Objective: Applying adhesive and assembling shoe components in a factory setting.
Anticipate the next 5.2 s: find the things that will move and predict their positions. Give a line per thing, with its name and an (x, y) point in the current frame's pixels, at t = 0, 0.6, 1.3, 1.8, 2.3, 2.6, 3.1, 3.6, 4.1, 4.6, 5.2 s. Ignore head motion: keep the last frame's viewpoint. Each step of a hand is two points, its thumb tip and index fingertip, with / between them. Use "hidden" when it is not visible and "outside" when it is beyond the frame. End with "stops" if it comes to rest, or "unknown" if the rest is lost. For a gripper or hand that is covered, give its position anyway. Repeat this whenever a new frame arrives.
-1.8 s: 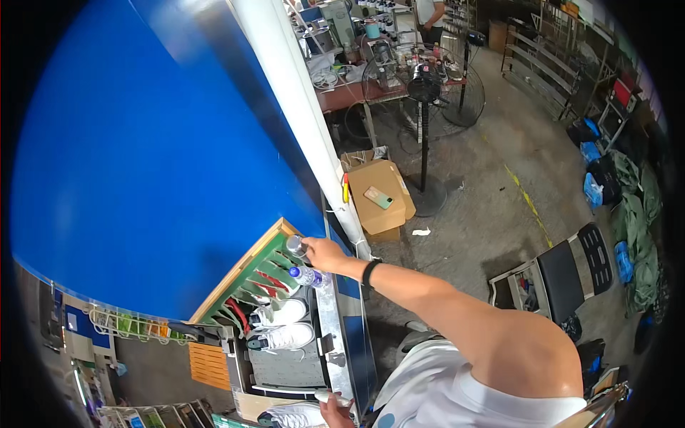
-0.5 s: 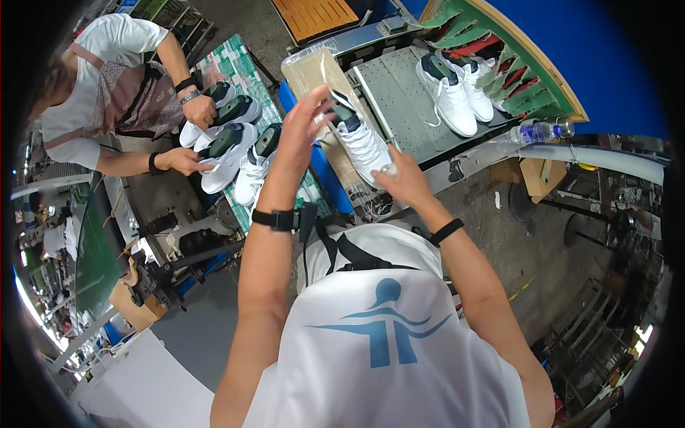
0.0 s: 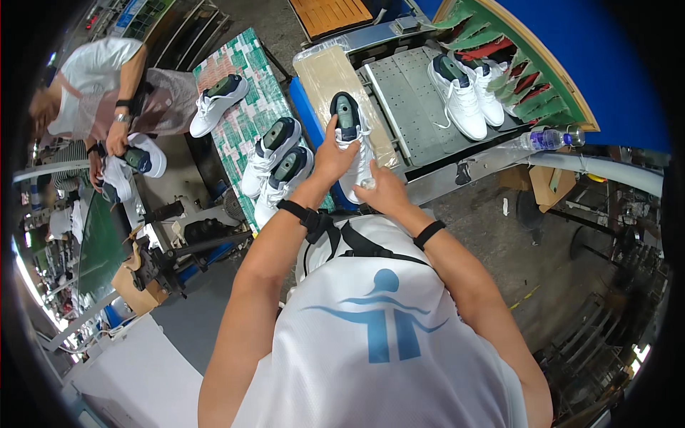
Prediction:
lace hook with white wrapped handle: (368, 183) (346, 185) (361, 214) (377, 218) (381, 207) (367, 186) (371, 190) (349, 191) (357, 192) (345, 199) (354, 205)
left hand: (358, 144)/(333, 118) (326, 110)/(313, 83) (353, 130)/(343, 92) (355, 121)/(338, 90) (353, 120)/(337, 87) (353, 123)/(337, 89) (361, 123)/(345, 90) (363, 125)/(348, 91) (363, 126)/(347, 92) (362, 125)/(345, 90) (354, 124)/(338, 90)
right hand: (356, 191)/(374, 163) (340, 188)/(343, 148) (345, 226)/(342, 195) (367, 224)/(374, 183) (374, 212)/(377, 170) (356, 192)/(366, 155) (364, 194)/(372, 159) (342, 193)/(346, 157) (349, 196)/(355, 161) (336, 204)/(345, 170) (339, 212)/(348, 182)

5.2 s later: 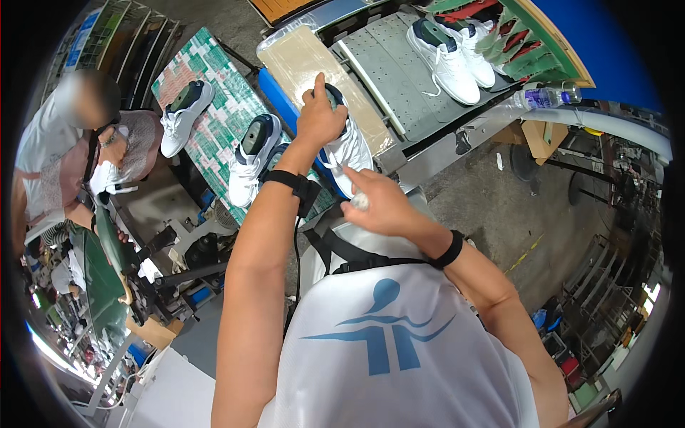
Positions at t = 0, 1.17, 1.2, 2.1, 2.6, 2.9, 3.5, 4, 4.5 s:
white sneaker with green last: (346, 144) (265, 80) (238, 88) (217, 145) stops
white sneaker with green last: (444, 62) (444, 62) (444, 62) (418, 52) (429, 61) (341, 144) (336, 164) (325, 166) (331, 165)
lace hook with white wrapped handle: (360, 199) (448, 175) (444, 179) (442, 181) (454, 184) (406, 180) (364, 195) (346, 182) (336, 220)
left hand: (340, 107)/(316, 74) (263, 96)/(234, 71) (245, 95)/(215, 66) (410, 50)/(367, 45) (382, 44)/(387, 47) (329, 144)/(300, 136) (323, 154)/(321, 153) (333, 145)/(329, 90) (334, 142)/(337, 88)
right hand: (345, 211)/(348, 174) (440, 178)/(450, 155) (434, 181)/(445, 157) (433, 186)/(443, 165) (448, 185)/(458, 172) (399, 187)/(408, 164) (356, 202)/(351, 160) (338, 189)/(338, 152) (334, 236)/(325, 215)

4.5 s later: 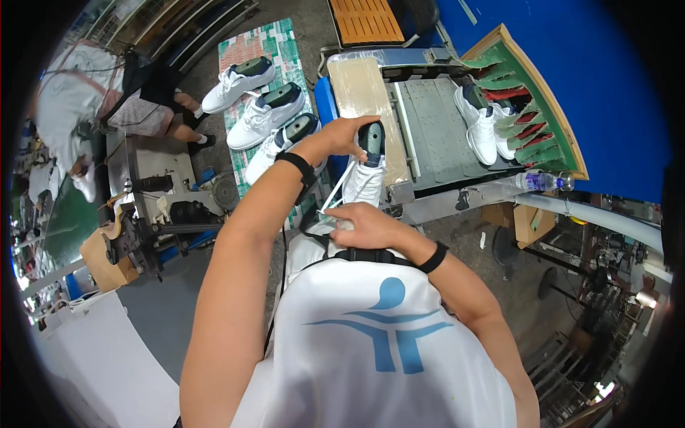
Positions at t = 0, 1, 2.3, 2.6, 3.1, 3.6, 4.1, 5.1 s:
white sneaker with green last: (365, 169) (371, 172) (370, 178) (358, 171) (372, 186) (365, 177) (365, 171) (374, 165)
lace hook with white wrapped handle: (342, 224) (390, 220) (404, 240) (365, 214) (398, 232) (378, 219) (367, 215) (424, 191)
left hand: (359, 161)/(378, 118) (384, 155)/(381, 120) (381, 157)/(365, 120) (373, 153)/(356, 114) (391, 164)/(376, 128) (382, 156)/(365, 118) (384, 155)/(366, 118) (400, 190)/(356, 158)
right hand: (338, 236)/(332, 217) (378, 225)/(394, 193) (392, 243)/(404, 205) (357, 215)/(365, 178) (391, 241)/(387, 209) (367, 223)/(375, 194) (362, 218)/(369, 186) (438, 173)/(413, 160)

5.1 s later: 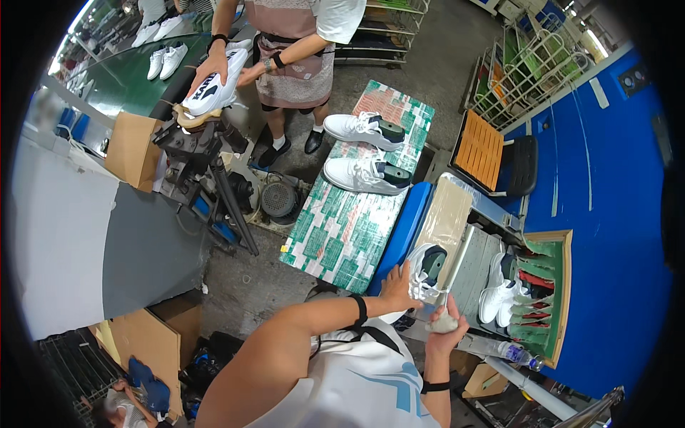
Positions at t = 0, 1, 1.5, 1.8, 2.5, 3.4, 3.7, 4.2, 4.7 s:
white sneaker with green last: (418, 278) (341, 214) stops
white sneaker with green last: (496, 289) (496, 289) (496, 289) (498, 284) (467, 276) (418, 274) (416, 285) (430, 279) (434, 279)
lace hook with white wrapped handle: (443, 320) (420, 353) (424, 361) hidden hidden (416, 305) (443, 339) (408, 307) (377, 305)
left hand: (419, 306)/(404, 260) (354, 222)/(342, 194) (461, 273)/(450, 249) (495, 286)/(477, 262) (446, 267)/(443, 252) (414, 285)/(410, 263) (404, 284)/(394, 281) (430, 251)/(443, 224) (428, 270)/(451, 242)
right hand: (462, 314)/(449, 294) (430, 336)/(418, 331) (438, 347)/(429, 344) (433, 365)/(428, 360) (437, 341)/(433, 334) (415, 307)/(417, 298) (459, 330)/(450, 323) (400, 306)/(424, 282) (376, 306)/(379, 287)

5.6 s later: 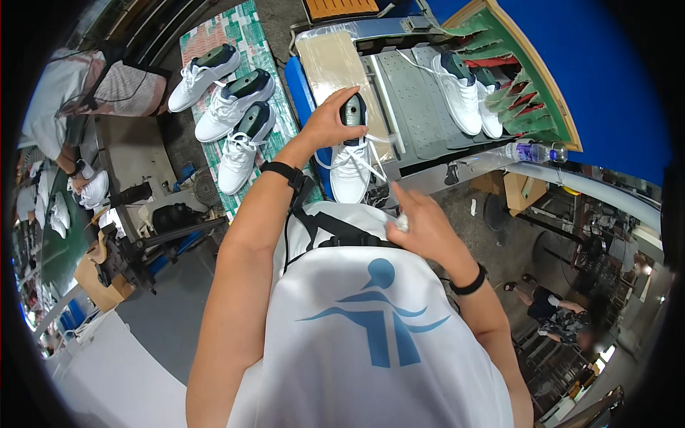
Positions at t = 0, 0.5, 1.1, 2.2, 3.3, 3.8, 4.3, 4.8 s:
white sneaker with green last: (350, 150) (354, 149) (358, 149) (352, 152) (260, 179) hidden hidden hidden
white sneaker with green last: (458, 94) (458, 94) (458, 94) (458, 94) (458, 94) (438, 88) (445, 96) (368, 104)
lace hook with white wrapped handle: (401, 221) (378, 192) (385, 216) (367, 186) (395, 210) hidden hidden hidden
left hand: (362, 131)/(356, 88) (366, 132)/(361, 89) (365, 133)/(361, 90) (367, 130)/(358, 87) (271, 178)/(246, 164) (446, 95)/(418, 91) (451, 90)/(421, 86) (350, 100)/(344, 91)
right hand: (389, 220)/(394, 179) (367, 194)/(379, 159) (375, 216)/(383, 181) (359, 195)/(361, 169) (388, 210)/(392, 198) (435, 233)/(434, 239) (418, 276)/(409, 288) (425, 246)/(419, 258)

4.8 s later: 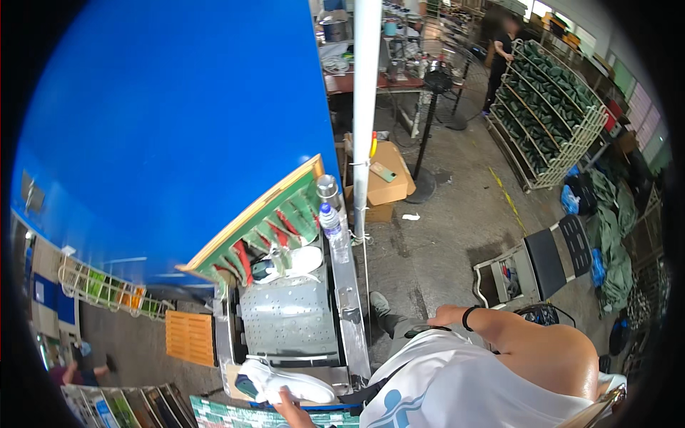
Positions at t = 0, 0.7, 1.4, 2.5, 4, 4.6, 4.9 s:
white sneaker with green last: (284, 384) (314, 414) (308, 427) (312, 419) stops
lace hook with white wrapped handle: hidden (359, 366) (339, 413) (348, 403) (340, 413) (349, 411) (354, 401)
left hand: (281, 389)/(276, 384) (333, 406)/(309, 404) (317, 400)/(289, 385) (312, 394)/(286, 384) stops
right hand: (426, 323)/(440, 321) (359, 376)/(342, 360) (342, 419)/(317, 409) (346, 406)/(318, 394) (345, 423)/(326, 410) (354, 422)/(335, 410) (358, 411)/(335, 398)

